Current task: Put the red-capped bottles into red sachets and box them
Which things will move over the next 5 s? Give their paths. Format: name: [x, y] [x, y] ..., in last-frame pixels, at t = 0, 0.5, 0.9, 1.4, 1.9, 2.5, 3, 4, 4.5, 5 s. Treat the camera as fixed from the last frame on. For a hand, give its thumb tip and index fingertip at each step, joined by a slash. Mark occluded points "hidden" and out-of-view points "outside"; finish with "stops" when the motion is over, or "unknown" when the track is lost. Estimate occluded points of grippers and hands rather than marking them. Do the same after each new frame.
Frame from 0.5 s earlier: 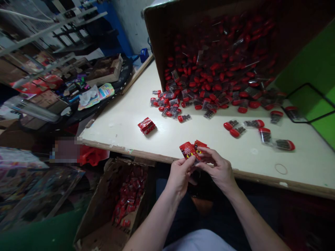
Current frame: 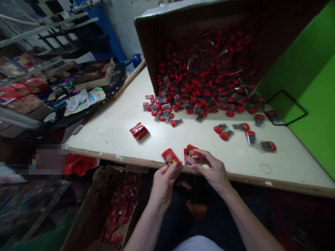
red printed sachet: hidden [193, 155] [191, 156] [189, 156] [180, 150] [180, 149] [180, 150] [180, 150] [183, 150] [180, 151]
red-capped clear bottle: [220, 128] [223, 127] [218, 131] [211, 142] [205, 156] [192, 162] [193, 162] [189, 163] [190, 165] [187, 165]
left hand: [177, 163]/[179, 163] [119, 191]/[116, 192] [191, 150]/[185, 151] [188, 152]/[189, 158] [179, 145]/[179, 152] [179, 144]/[180, 146] [182, 148]/[182, 150] [191, 157]/[190, 155] [192, 160]/[193, 159] [185, 156]/[189, 157]
right hand: [193, 164]/[194, 150] [220, 126]/[219, 121] [217, 129]/[219, 128] [210, 144]/[209, 143] [205, 156]/[205, 155] [193, 164]/[194, 161] [193, 162]/[194, 159] [191, 166]/[191, 161] [191, 166]/[189, 164] [192, 177]/[193, 158]

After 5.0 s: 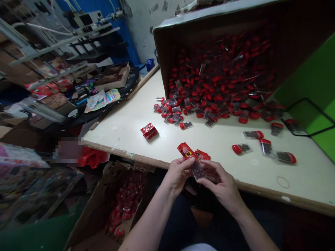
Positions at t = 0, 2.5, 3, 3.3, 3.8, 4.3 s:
red printed sachet: hidden [195, 157] [198, 158] [201, 161] [199, 161] [199, 167]
red-capped clear bottle: [241, 149] hidden [222, 164] [217, 165] [209, 161] [202, 160]
left hand: [194, 158]/[198, 160] [192, 155]/[193, 157] [197, 154]/[194, 158] [201, 156]/[195, 160] [204, 164]/[202, 164] [201, 167]/[203, 166]

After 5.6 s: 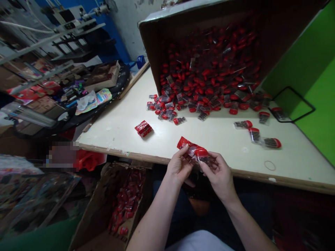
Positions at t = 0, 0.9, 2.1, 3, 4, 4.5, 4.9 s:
red printed sachet: [186, 147] [186, 151] [181, 151] [180, 150] [181, 151] stops
red-capped clear bottle: [203, 158] [205, 160] [198, 165] [201, 163] [203, 160] [200, 161] [197, 164]
left hand: [188, 146]/[187, 147] [192, 150]/[190, 151] [182, 150]/[182, 150] [183, 143]/[182, 146] [183, 146]/[183, 149] [186, 149]/[188, 150] [192, 155]/[195, 156]
right hand: [201, 163]/[205, 154] [202, 164]/[205, 155] [197, 171]/[200, 160] [199, 169]/[202, 159] [200, 165]/[203, 155] [197, 168]/[200, 158] [196, 170]/[199, 161]

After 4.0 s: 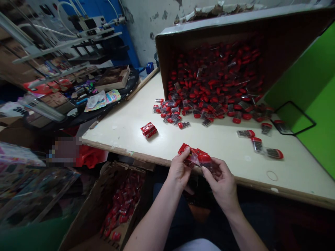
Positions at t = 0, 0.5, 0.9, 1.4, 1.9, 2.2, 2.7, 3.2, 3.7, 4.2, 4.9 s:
red printed sachet: [186, 153] [188, 153] [189, 154] [188, 159] [183, 163] [189, 164] [166, 164] hidden hidden hidden hidden
red-capped clear bottle: [207, 163] [204, 164] [202, 167] [197, 172] [191, 173] [194, 170] hidden hidden hidden hidden hidden
red-capped clear bottle: [246, 134] [246, 134] [246, 134] [246, 134] [246, 134] [246, 134] [246, 134] [235, 142] [224, 151] [218, 151] [216, 153]
left hand: [189, 148]/[188, 151] [192, 151]/[193, 153] [198, 157]/[200, 159] [197, 167]/[199, 165] [187, 169]/[192, 169] [196, 173]/[199, 172] [171, 170]/[172, 169] [141, 174]/[140, 174] [200, 154]/[195, 155] [200, 153]/[194, 155] [193, 151]/[192, 158]
right hand: [204, 168]/[208, 159] [201, 171]/[204, 161] [201, 172]/[204, 164] [196, 174]/[202, 164] [194, 184]/[196, 159] [194, 175]/[196, 155] [203, 160]/[202, 147] [231, 132]/[232, 131] [219, 153]/[221, 147] [214, 153]/[215, 149] [211, 156]/[212, 151]

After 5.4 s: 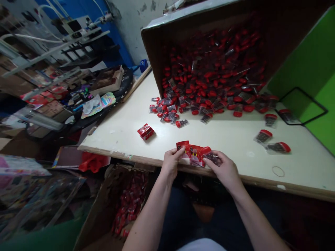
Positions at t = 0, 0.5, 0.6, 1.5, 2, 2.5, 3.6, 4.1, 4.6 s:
red printed sachet: [183, 151] [184, 150] [185, 150] [187, 151] [187, 151] [187, 151] [188, 156] [129, 173] hidden
red-capped clear bottle: [210, 155] [197, 166] [200, 166] [203, 166] [199, 163] [196, 161] hidden hidden hidden
left hand: [185, 148]/[186, 153] [185, 145]/[186, 150] [185, 146]/[187, 150] [194, 156]/[197, 158] [194, 158]/[197, 158] [193, 158]/[196, 159] [192, 161]/[197, 161] [136, 173]/[134, 174] [133, 170]/[128, 168]
right hand: [206, 159]/[207, 153] [193, 171]/[195, 162] [195, 169]/[198, 160] [196, 168]/[198, 160] [193, 168]/[198, 156] [191, 166]/[196, 154] [194, 166]/[195, 151] [229, 120]/[227, 116] [227, 111]/[226, 105]

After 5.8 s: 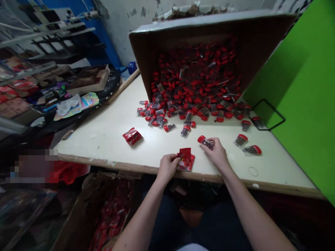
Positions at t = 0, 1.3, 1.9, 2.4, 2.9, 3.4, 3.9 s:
red printed sachet: [184, 158] [173, 157] [173, 157] [177, 155] [172, 158] [170, 159] [168, 157]
red-capped clear bottle: [205, 142] [189, 170] [191, 170] [191, 171] [187, 170] [184, 172] [179, 169]
left hand: [180, 158]/[181, 161] [173, 157]/[174, 162] [179, 161]/[182, 164] [181, 161]/[185, 165] [182, 161]/[185, 164] [180, 163]/[184, 165] [176, 160]/[182, 161]
right hand: [202, 146]/[206, 142] [186, 175]/[191, 168] [188, 175]/[192, 168] [187, 173]/[191, 168] [185, 175]/[187, 166] [181, 177]/[184, 169] [186, 179]/[185, 167]

